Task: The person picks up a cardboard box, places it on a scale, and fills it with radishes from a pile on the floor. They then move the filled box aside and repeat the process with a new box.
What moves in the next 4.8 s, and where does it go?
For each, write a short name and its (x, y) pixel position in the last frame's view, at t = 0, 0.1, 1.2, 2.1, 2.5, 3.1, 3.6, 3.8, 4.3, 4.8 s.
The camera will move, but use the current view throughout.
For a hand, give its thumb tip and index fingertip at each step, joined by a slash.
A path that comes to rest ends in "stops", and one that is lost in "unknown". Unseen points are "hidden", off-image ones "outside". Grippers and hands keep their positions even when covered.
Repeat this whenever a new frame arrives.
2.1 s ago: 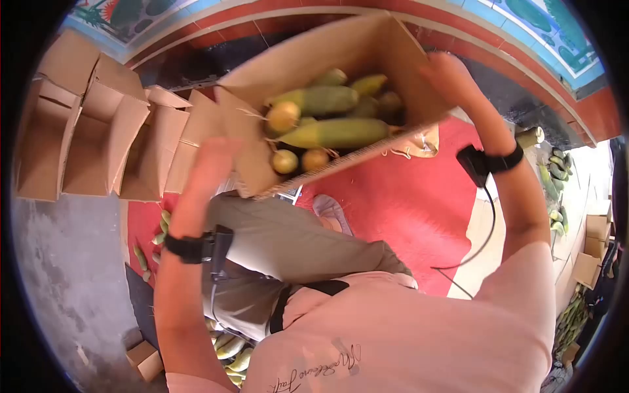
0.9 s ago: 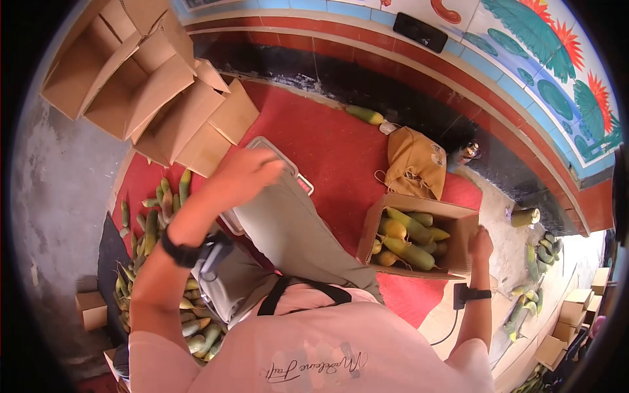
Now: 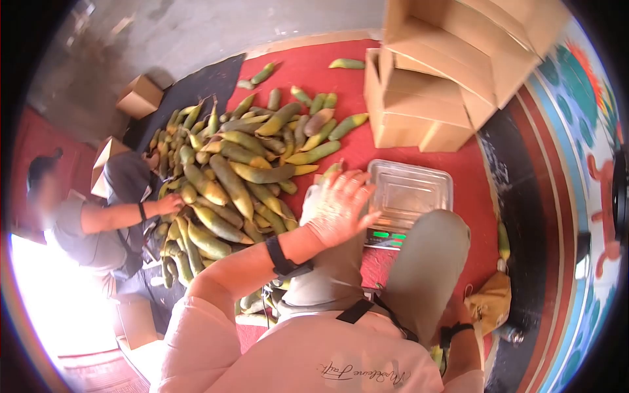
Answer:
left hand: (375, 213)/(373, 187) (374, 216)/(372, 188) (362, 218)/(354, 190) (373, 218)/(366, 189) (367, 216)/(361, 189) (358, 212)/(353, 187) (363, 214)/(359, 191) stops

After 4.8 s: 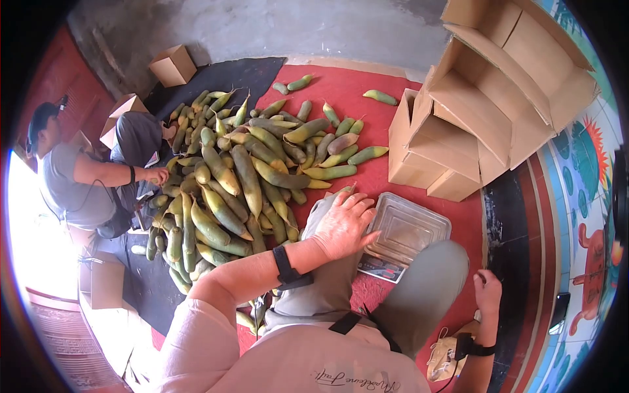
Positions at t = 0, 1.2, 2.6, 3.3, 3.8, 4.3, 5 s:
open cardboard box: (531, 59) (531, 59) (554, 76) (585, 212) (511, 268) (450, 227) (453, 225)
right hand: (478, 276)/(481, 272) (533, 150)/(544, 151) (596, 139)/(593, 138) unknown

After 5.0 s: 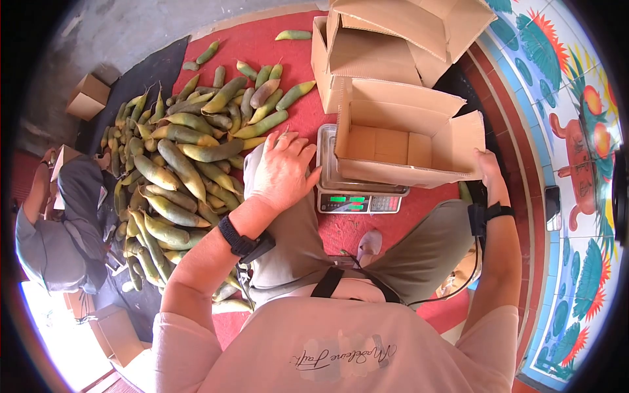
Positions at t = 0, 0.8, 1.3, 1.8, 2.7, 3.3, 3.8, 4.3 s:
open cardboard box: (405, 138) (384, 137) stops
green radish with yellow tip: (166, 231) (166, 231) (166, 231) (166, 231) (166, 231) (166, 231) (176, 216) (197, 228)
left hand: (315, 169)/(313, 147) (312, 167)/(307, 147) (312, 169)/(307, 150) (246, 174)/(239, 158) (197, 239)/(185, 227) (194, 223)/(193, 214) (194, 224)/(187, 210) (210, 233)/(198, 221)
right hand: (473, 148)/(470, 149) (449, 140)/(451, 139) (459, 162)/(459, 159) (473, 177)/(474, 187) (466, 181)/(468, 183) stops

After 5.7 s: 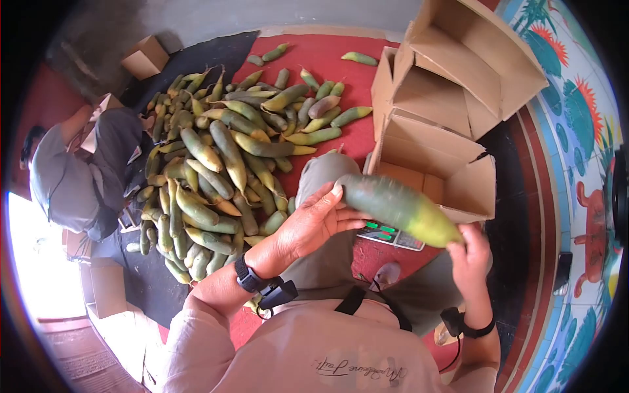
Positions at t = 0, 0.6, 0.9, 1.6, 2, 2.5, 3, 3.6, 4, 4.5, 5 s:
green radish with yellow tip: (398, 208) (436, 176) (411, 186) (404, 197) stops
short green radish: (269, 242) (269, 242) (269, 242) (269, 242) (273, 243) (262, 220) (361, 246) (455, 191) (433, 197) hidden hidden
left hand: (335, 184)/(354, 180) (269, 180)/(282, 183) (243, 213)/(249, 216) (260, 249)/(259, 238) (260, 248)/(259, 240) (256, 230)/(254, 238) (339, 247)/(342, 243) (273, 213)/(279, 216) (258, 244)/(258, 250) (244, 244)/(242, 244) (214, 217)/(193, 221)
right hand: (446, 242)/(455, 230) (457, 169)/(467, 179) (438, 181)/(444, 189) (464, 198)/(463, 201) (485, 211)/(486, 209) (473, 221)/(473, 218) (391, 260)/(396, 221) (466, 198)/(479, 187) (441, 197)/(447, 191) (452, 196)/(452, 193) (478, 207)/(479, 204)

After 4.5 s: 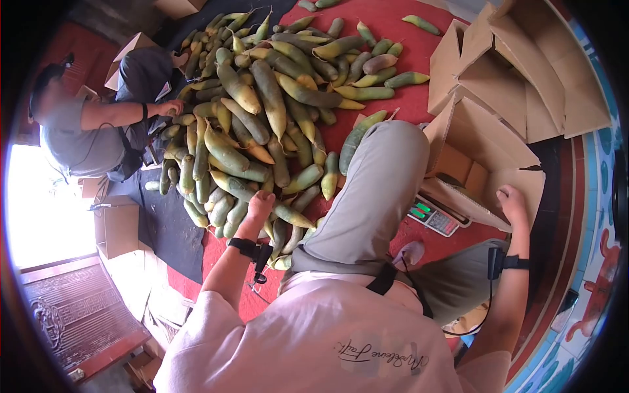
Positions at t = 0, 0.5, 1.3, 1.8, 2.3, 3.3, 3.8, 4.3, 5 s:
tapered green radish: (226, 151) (224, 148) (236, 161) (309, 136) (402, 255) (505, 183) (474, 174) (472, 180) (471, 180)
left hand: (273, 196)/(270, 195) (244, 163)/(220, 165) (239, 163)/(246, 166) (272, 179)/(299, 163) (368, 273)/(388, 240) (328, 161)/(342, 164) (305, 174)/(313, 179) (289, 193)/(293, 197) (275, 195)/(275, 198)
right hand: (499, 196)/(499, 192) (523, 219)/(525, 216) (512, 234)/(513, 231) (510, 230)/(512, 223) (449, 272)/(461, 237) (516, 214)/(532, 216) (491, 189)/(500, 187) (504, 195)/(502, 195) (503, 191)/(501, 194)

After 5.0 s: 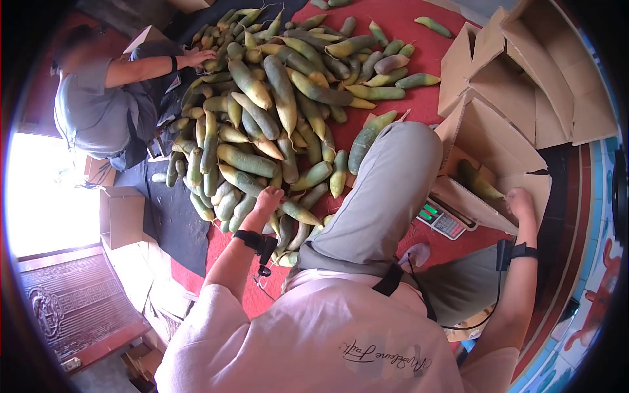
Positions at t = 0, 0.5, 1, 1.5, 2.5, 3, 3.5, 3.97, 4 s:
large long green radish: (247, 161) (247, 161) (249, 159) (246, 158) (266, 159) (317, 128) (455, 215) (521, 181) (519, 183)
left hand: (283, 191)/(283, 193) (276, 187)/(275, 187) (273, 179)/(269, 169) (266, 169)/(269, 161) (274, 163)/(256, 149) (212, 133)/(239, 109) (391, 166)/(410, 164) (300, 157)/(303, 159) (297, 163)/(299, 165)
right hand: (510, 195)/(509, 199) (519, 188)/(515, 188) (534, 208)/(536, 205) (530, 252)/(532, 248) (529, 255)/(532, 249) (504, 245)/(525, 225) (464, 269)/(490, 235) (537, 211)/(539, 208) (535, 209)/(538, 206)

